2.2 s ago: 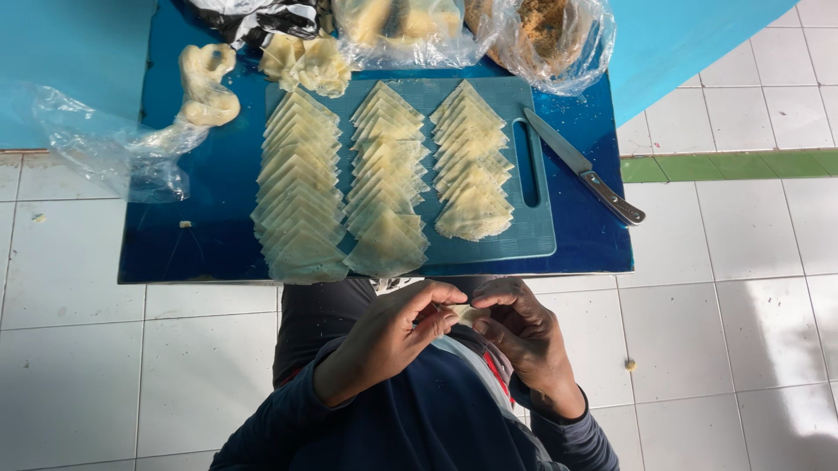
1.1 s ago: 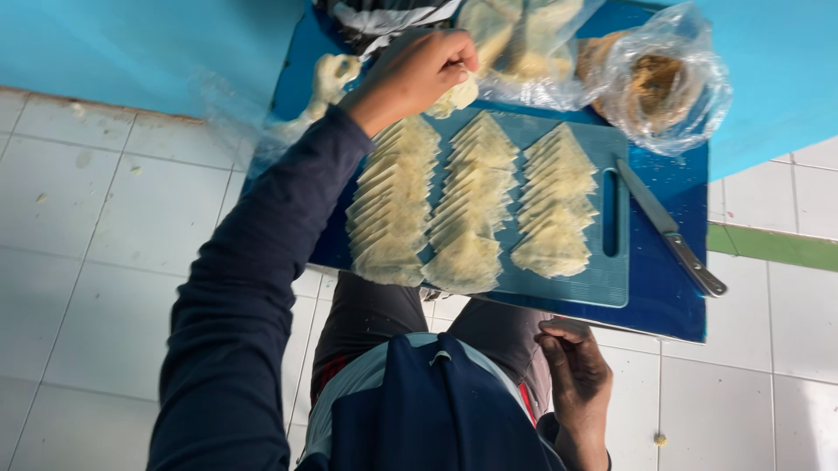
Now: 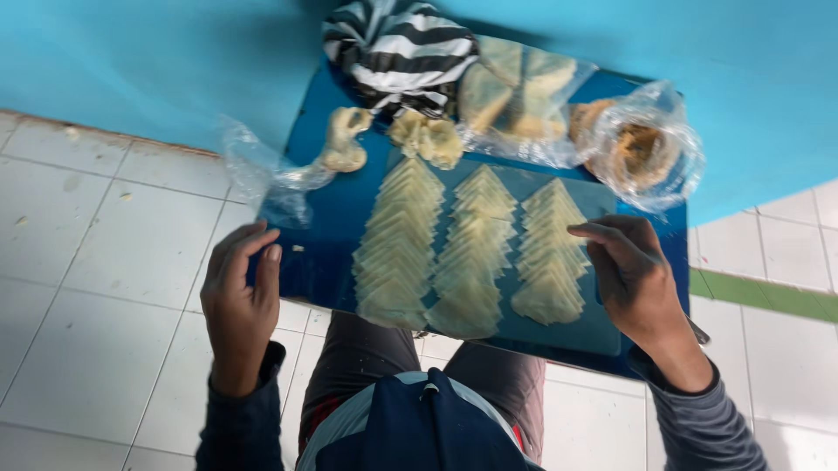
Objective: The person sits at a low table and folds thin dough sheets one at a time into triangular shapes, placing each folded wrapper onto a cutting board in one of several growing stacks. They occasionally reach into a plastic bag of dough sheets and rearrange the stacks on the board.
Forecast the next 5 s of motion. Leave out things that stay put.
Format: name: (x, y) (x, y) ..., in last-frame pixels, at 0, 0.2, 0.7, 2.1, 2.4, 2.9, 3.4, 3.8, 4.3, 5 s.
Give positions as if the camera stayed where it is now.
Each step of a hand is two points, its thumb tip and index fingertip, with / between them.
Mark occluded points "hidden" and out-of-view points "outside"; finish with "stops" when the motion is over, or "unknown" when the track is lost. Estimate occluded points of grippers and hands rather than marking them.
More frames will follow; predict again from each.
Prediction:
twisted clear plastic bag of pale paste: (321, 167) (321, 167) (325, 159) (457, 292) (455, 301) (440, 336) (416, 336) (413, 337) (408, 341) (399, 336)
left hand: (276, 246)/(272, 231) (293, 257)/(285, 242) (373, 157)/(345, 136) (429, 281)/(428, 263) (432, 301)/(438, 291) (438, 328)/(446, 293) (392, 327)/(417, 295) (396, 324)/(408, 300) (400, 330)/(402, 325) (399, 329)/(384, 325)
right hand: (593, 248)/(576, 232) (528, 213)/(512, 197) (455, 201)/(440, 182) (455, 316)/(439, 275) (454, 297)/(445, 269) (460, 335)/(437, 297) (455, 340)/(436, 295) (463, 356)/(443, 305) (462, 362)/(438, 322) (456, 360)/(434, 321)

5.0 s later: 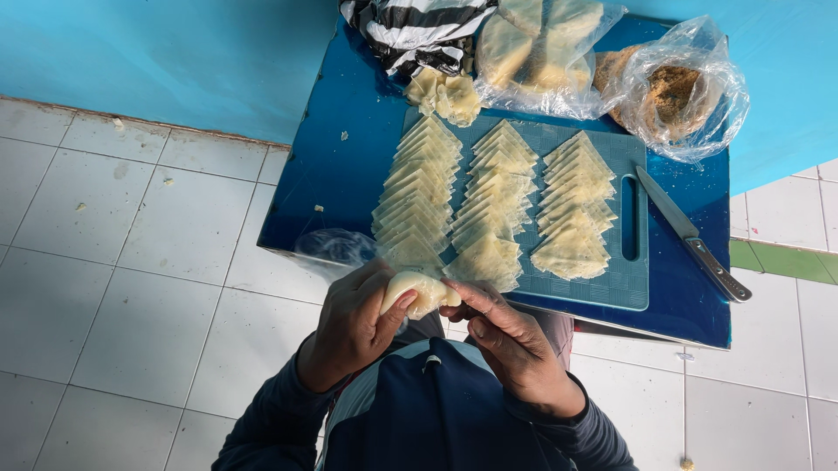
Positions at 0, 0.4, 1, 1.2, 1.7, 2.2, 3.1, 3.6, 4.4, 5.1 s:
twisted clear plastic bag of pale paste: (412, 296) (354, 214) (329, 215) stops
left hand: (416, 294)/(401, 291) (371, 192)/(364, 198) (413, 223)/(400, 181) (418, 237)/(412, 197) (424, 246)/(415, 207) (425, 249)/(415, 212) (420, 226)/(417, 209) (426, 216)/(427, 192) (431, 216)/(429, 192) (423, 219)/(421, 197)
right hand: (474, 325)/(452, 286) (494, 306)/(470, 285) (458, 267)/(428, 232) (473, 272)/(438, 239) (499, 250)/(456, 225) (476, 267)/(432, 254) (488, 199)/(434, 187) (494, 181)/(442, 167) (444, 222)/(445, 160) (455, 239)/(433, 179)

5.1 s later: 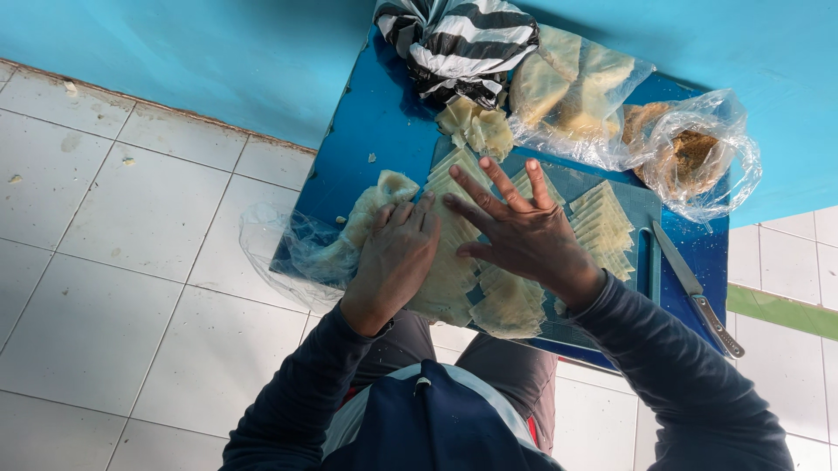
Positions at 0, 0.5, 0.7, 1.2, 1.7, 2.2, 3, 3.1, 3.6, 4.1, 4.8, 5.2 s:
twisted clear plastic bag of pale paste: (350, 233) (350, 233) (350, 233) (350, 233) (350, 233) (350, 233) (350, 233) (350, 233) (340, 212) (353, 203) stops
left hand: (430, 237)/(430, 215) (433, 236)/(436, 218) (438, 219)/(442, 193) (432, 202)/(436, 187) (435, 207)/(438, 189) (431, 212)/(437, 184) (433, 208)/(437, 194) (429, 202)/(439, 187) (395, 195)/(381, 149) (391, 175)/(385, 151) (391, 179)/(385, 161) (388, 170)/(379, 156)
right hand: (458, 260)/(444, 199) (464, 219)/(458, 166) (467, 214)/(462, 164) (477, 178)/(463, 150) (476, 194)/(472, 147) (471, 181)/(457, 151) (493, 178)/(484, 156) (496, 180)/(483, 160) (502, 228)/(486, 208) (440, 207)/(427, 167) (434, 200)/(415, 174) (437, 206)/(414, 185)

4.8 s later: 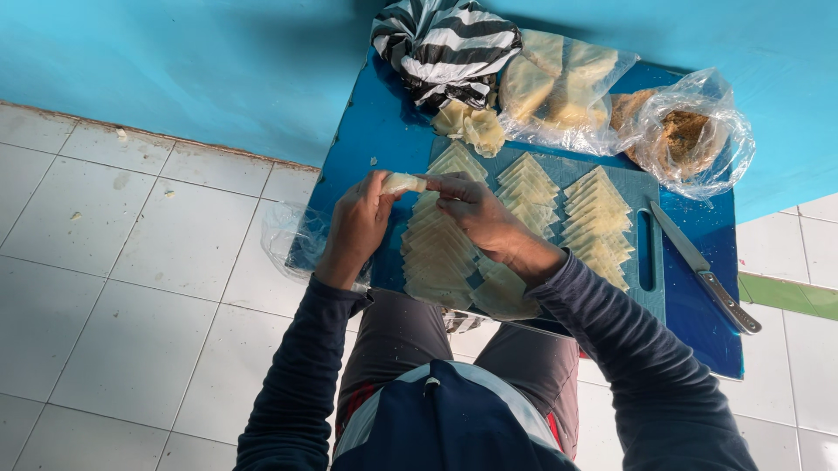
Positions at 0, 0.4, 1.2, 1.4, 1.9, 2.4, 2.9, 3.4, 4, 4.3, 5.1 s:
twisted clear plastic bag of pale paste: (360, 209) (358, 207) (354, 231) stops
left hand: (397, 189)/(390, 173) (394, 181)/(384, 169) (496, 287)/(491, 249) (493, 294)/(491, 252) (504, 297)/(493, 257) (506, 296)/(493, 258) (491, 240)/(500, 217) (488, 230)/(494, 227) stops
right hand: (439, 206)/(419, 183) (441, 211)/(418, 193) (539, 309)/(511, 272) (531, 310)/(508, 270) (565, 299)/(513, 282) (546, 283)/(504, 263) (560, 242)/(505, 223) (582, 214)/(537, 186) (557, 243)/(520, 206) (578, 215)/(533, 192) (569, 186)/(517, 173)

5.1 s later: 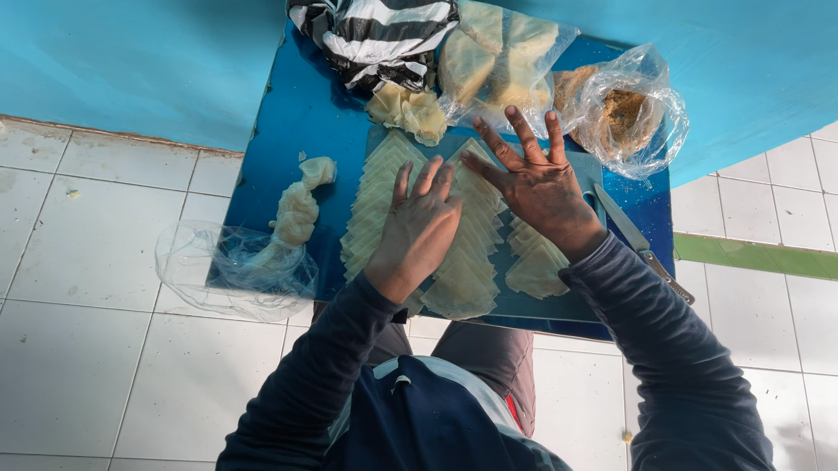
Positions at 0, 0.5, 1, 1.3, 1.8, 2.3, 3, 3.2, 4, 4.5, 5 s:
twisted clear plastic bag of pale paste: (287, 234) (287, 234) (287, 234) (287, 234) (287, 234) (287, 234) (287, 234) (264, 211) (271, 206) (277, 203) (287, 210)
left hand: (440, 219)/(445, 212) (439, 210)/(449, 189) (441, 206)/(450, 191) (442, 206)/(451, 191) (441, 207)/(451, 187) (442, 203)/(451, 188) (393, 166)/(381, 140) (332, 177)/(306, 148) (313, 177)/(305, 151) (320, 173)/(313, 151) (339, 176)/(307, 132)
right hand: (515, 164)/(461, 153) (513, 157)/(477, 136) (515, 154)/(474, 137) (509, 159)/(473, 139) (507, 158)/(463, 141) (521, 157)/(493, 141) (538, 210)/(502, 189) (499, 229)/(468, 207) (372, 196)/(347, 155) (380, 201)/(355, 168) (515, 235)/(481, 205)

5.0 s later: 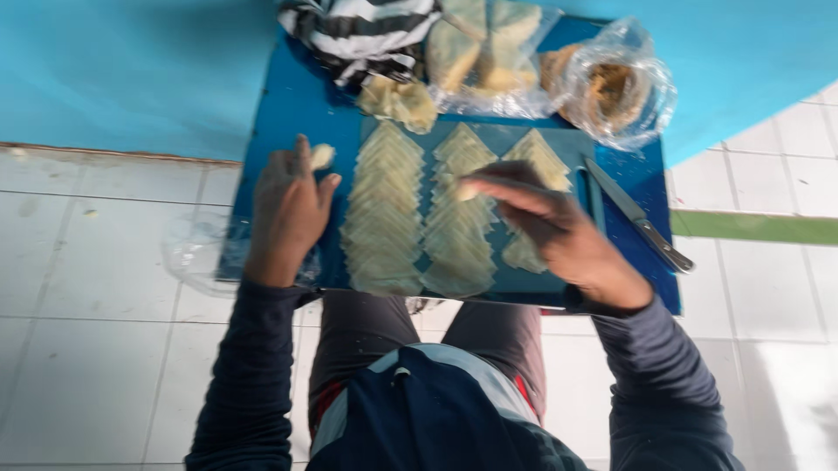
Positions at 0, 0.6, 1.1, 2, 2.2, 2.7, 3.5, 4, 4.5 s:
left hand: (336, 175)/(302, 135) (513, 245)/(502, 207) (504, 253)/(491, 218) (503, 236)/(494, 224) (488, 210)/(495, 185) (485, 196)/(490, 177) (490, 201)/(491, 181) (489, 202)/(489, 183) (493, 202)/(491, 191)
right hand: (508, 218)/(471, 190) (563, 257)/(530, 225) (566, 242)/(530, 211) (557, 185)/(501, 185) (558, 178)/(503, 175) (562, 175)/(518, 150) (555, 173)/(509, 167) (545, 153)/(505, 135) (538, 151)/(513, 131)

